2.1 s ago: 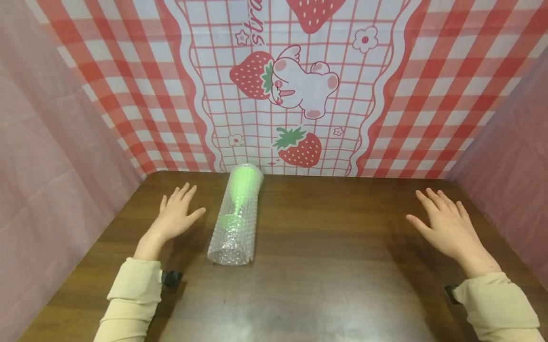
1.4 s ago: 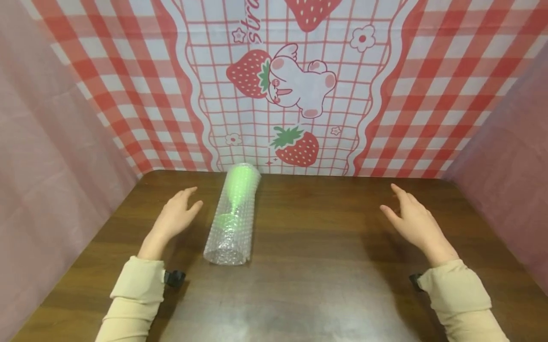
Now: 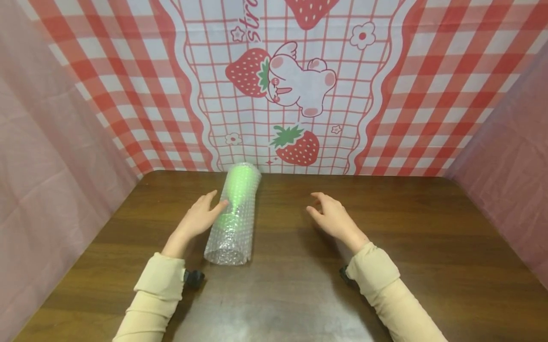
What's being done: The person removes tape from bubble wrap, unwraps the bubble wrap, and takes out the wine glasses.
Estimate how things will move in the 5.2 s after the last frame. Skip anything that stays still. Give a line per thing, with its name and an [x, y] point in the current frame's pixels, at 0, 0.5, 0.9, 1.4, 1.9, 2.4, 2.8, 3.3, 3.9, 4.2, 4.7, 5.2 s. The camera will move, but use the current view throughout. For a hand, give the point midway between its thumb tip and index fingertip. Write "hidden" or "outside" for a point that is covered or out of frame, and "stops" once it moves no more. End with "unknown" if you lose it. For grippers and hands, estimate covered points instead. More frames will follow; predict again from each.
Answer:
clear bubble wrap sheet: [234, 216] [234, 216] [235, 216] [243, 217] [255, 218] [268, 221] [277, 224] [290, 228] [296, 232] [299, 231] [302, 234] [297, 233]
green plastic wine glass: [236, 195] [236, 195] [237, 195] [246, 196] [259, 198] [273, 199] [282, 202] [294, 206] [298, 208] stops
left hand: [227, 195] [233, 195] [236, 196] [243, 197] [255, 197] [268, 200] [277, 202] [289, 205] [294, 209] [295, 209] [297, 214] [294, 208]
right hand: [314, 200] [304, 204] [296, 204] [290, 208] [294, 205] [300, 206] [304, 205] [313, 204] [319, 201] [321, 200] [321, 203] [317, 205]

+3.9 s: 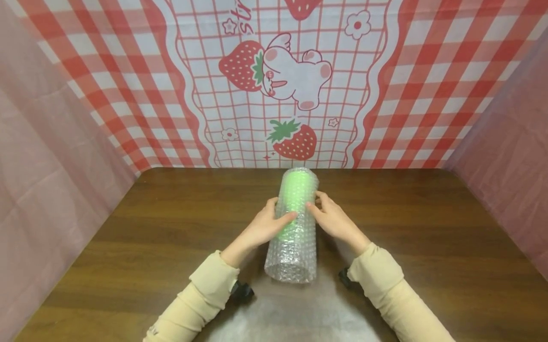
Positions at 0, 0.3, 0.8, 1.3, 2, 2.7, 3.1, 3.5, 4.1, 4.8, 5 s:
left hand: [291, 204] [292, 204] [294, 209] [291, 203] [283, 202] [280, 204] [282, 205] [283, 206] [287, 208] [286, 212] [287, 212]
right hand: [316, 196] [318, 195] [318, 197] [314, 199] [308, 205] [304, 208] [305, 208] [309, 206] [308, 208] [307, 212] [308, 213]

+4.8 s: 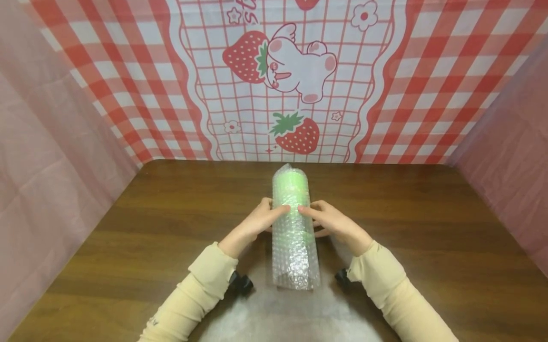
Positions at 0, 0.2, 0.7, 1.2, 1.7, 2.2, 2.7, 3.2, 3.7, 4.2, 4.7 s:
left hand: [289, 205] [290, 206] [285, 198] [290, 191] [301, 191] [304, 193] [308, 196] [307, 195] [307, 195] [303, 191] [299, 187]

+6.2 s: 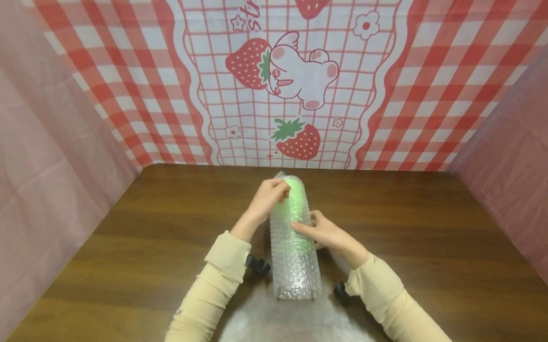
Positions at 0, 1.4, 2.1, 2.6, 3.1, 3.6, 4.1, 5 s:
clear bubble wrap sheet: [294, 238] [293, 243] [291, 250] [292, 251] [295, 254] [296, 256] [298, 260] [298, 261]
green plastic wine glass: [294, 214] [291, 218] [287, 222] [289, 224] [293, 225] [295, 225] [297, 228] [296, 230]
left hand: [292, 192] [285, 176] [284, 183] [288, 185] [291, 185] [293, 185] [299, 189] [299, 191]
right hand: [304, 219] [303, 223] [298, 227] [301, 228] [306, 221] [310, 204] [307, 196] [303, 198]

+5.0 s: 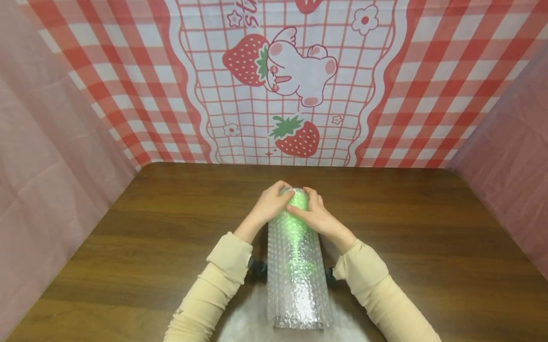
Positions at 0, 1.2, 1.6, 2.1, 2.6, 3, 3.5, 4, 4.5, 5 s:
clear bubble wrap sheet: [297, 259] [296, 260] [295, 260] [295, 260] [295, 260] [294, 259] [292, 259] [288, 256] stops
left hand: [298, 189] [293, 189] [291, 189] [290, 189] [288, 190] [287, 189] [283, 187] [274, 185] stops

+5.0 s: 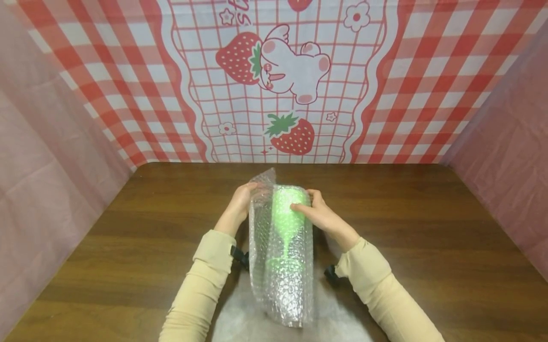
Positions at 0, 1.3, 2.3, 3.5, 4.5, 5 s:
green plastic wine glass: hidden [290, 225] [295, 224] [302, 228] stops

